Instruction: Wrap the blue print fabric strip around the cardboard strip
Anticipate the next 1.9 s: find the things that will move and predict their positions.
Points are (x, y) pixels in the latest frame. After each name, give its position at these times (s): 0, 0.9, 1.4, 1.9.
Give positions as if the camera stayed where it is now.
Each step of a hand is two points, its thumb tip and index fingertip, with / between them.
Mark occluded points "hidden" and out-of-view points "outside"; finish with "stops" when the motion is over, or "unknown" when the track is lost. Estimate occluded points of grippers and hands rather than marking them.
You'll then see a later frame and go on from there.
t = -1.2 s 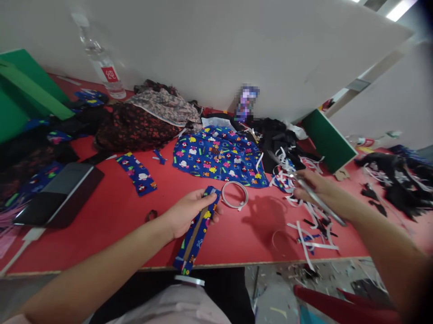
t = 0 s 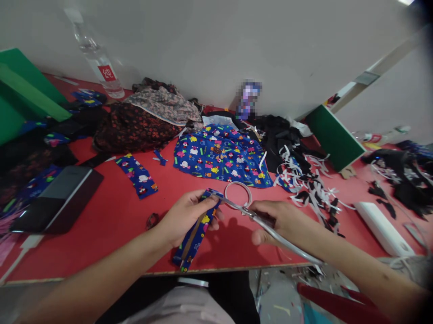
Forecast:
right hand: (250, 240)/(256, 224) (246, 240)/(248, 221) (240, 240)/(254, 228) (239, 237)/(255, 229)

